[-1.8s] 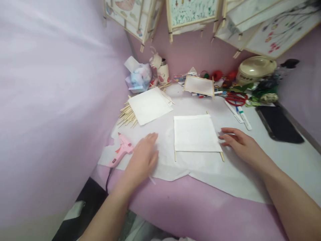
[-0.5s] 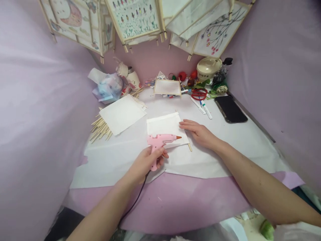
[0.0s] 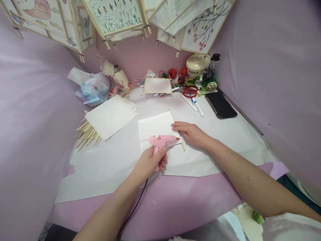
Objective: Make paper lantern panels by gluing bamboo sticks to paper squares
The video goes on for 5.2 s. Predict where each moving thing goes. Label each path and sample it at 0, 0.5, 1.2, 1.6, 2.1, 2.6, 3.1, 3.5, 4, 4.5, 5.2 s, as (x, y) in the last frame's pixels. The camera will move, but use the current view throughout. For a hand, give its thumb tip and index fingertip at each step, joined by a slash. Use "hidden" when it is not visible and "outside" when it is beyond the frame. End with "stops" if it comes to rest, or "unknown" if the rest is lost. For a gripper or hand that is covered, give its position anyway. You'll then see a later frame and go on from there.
pink hot glue gun: (160, 143) (160, 143) (160, 145) (156, 147) (154, 148) (144, 152) (139, 154) (130, 157) (126, 159) (119, 163) (120, 162)
left hand: (167, 146)/(165, 158) (168, 146)/(165, 157) (168, 149)/(164, 162) (164, 150)/(161, 163) (162, 153)/(159, 168) (152, 156)/(149, 171) (147, 159)/(144, 175) (138, 162)/(136, 178) (134, 164)/(131, 180) (128, 166)/(126, 181) (127, 166)/(124, 183)

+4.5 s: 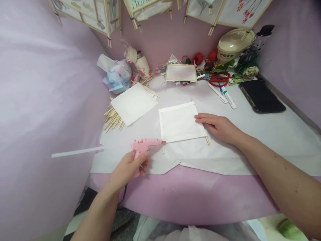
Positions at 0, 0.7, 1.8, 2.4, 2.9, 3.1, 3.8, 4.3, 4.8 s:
pink hot glue gun: (142, 147) (143, 146) (132, 141) (115, 143) stops
left hand: (150, 150)/(148, 164) (150, 151)/(146, 166) (137, 148)/(136, 153) (119, 148)/(113, 148) (158, 128)/(163, 123) (159, 130)/(164, 124) (158, 133)/(164, 126) (169, 142)/(165, 127) (167, 137)/(165, 126)
right hand: (206, 123)/(194, 123) (205, 123)/(194, 123) (206, 123)/(194, 123) (206, 122)/(196, 120) (185, 168)/(178, 157) (175, 163)/(173, 148) (170, 160)/(171, 142) (169, 154)/(170, 139) (176, 161)/(178, 144)

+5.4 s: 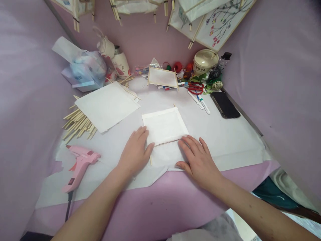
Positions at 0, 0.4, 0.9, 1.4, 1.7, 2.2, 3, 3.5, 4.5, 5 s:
right hand: (177, 161)/(178, 142) (176, 158)/(179, 138) (175, 155)/(179, 136) (180, 152)/(181, 135) (176, 163)/(174, 146) (170, 160)/(169, 141) (184, 153)/(182, 137) (187, 151)/(184, 136) (192, 143)/(187, 134) (177, 154)/(172, 142)

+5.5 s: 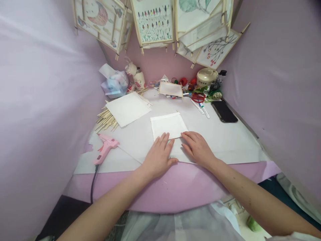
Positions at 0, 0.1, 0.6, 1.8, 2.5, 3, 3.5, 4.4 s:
white paper panel with bamboo stick frame: (169, 127) (169, 127) (170, 128) (178, 132) (179, 126) (179, 128) (178, 130) (178, 127)
left hand: (177, 159)/(173, 140) (174, 159)/(169, 141) (172, 158)/(167, 140) (166, 145)/(159, 129) (182, 136)/(171, 118) (182, 135)/(169, 119) (175, 126)/(175, 120) (171, 127)/(170, 124)
right hand: (184, 144)/(181, 135) (186, 144)/(183, 135) (191, 137)/(190, 130) (195, 126)/(195, 115) (180, 130)/(179, 113) (180, 128)/(179, 113) (175, 122)/(170, 118) (181, 119)/(182, 119)

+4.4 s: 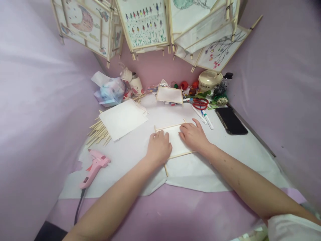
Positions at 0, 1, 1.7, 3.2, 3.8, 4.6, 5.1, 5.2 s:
left hand: (169, 141)/(168, 137) (167, 143)/(164, 140) (180, 157)/(169, 135) (172, 163)/(165, 136) unknown
right hand: (180, 131)/(181, 131) (184, 131)/(184, 133) (188, 133)/(185, 126) (168, 153)/(170, 129) unknown

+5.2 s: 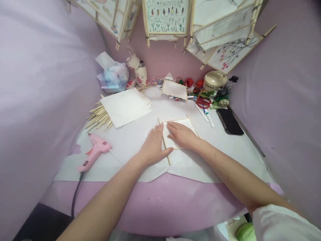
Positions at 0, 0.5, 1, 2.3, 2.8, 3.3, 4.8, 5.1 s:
right hand: (168, 134)/(166, 126) (166, 136)/(161, 128) (170, 146)/(168, 121) (190, 147)/(195, 140) (193, 140)/(195, 122) (190, 139)/(196, 117) (184, 132)/(187, 117) (181, 134)/(185, 119)

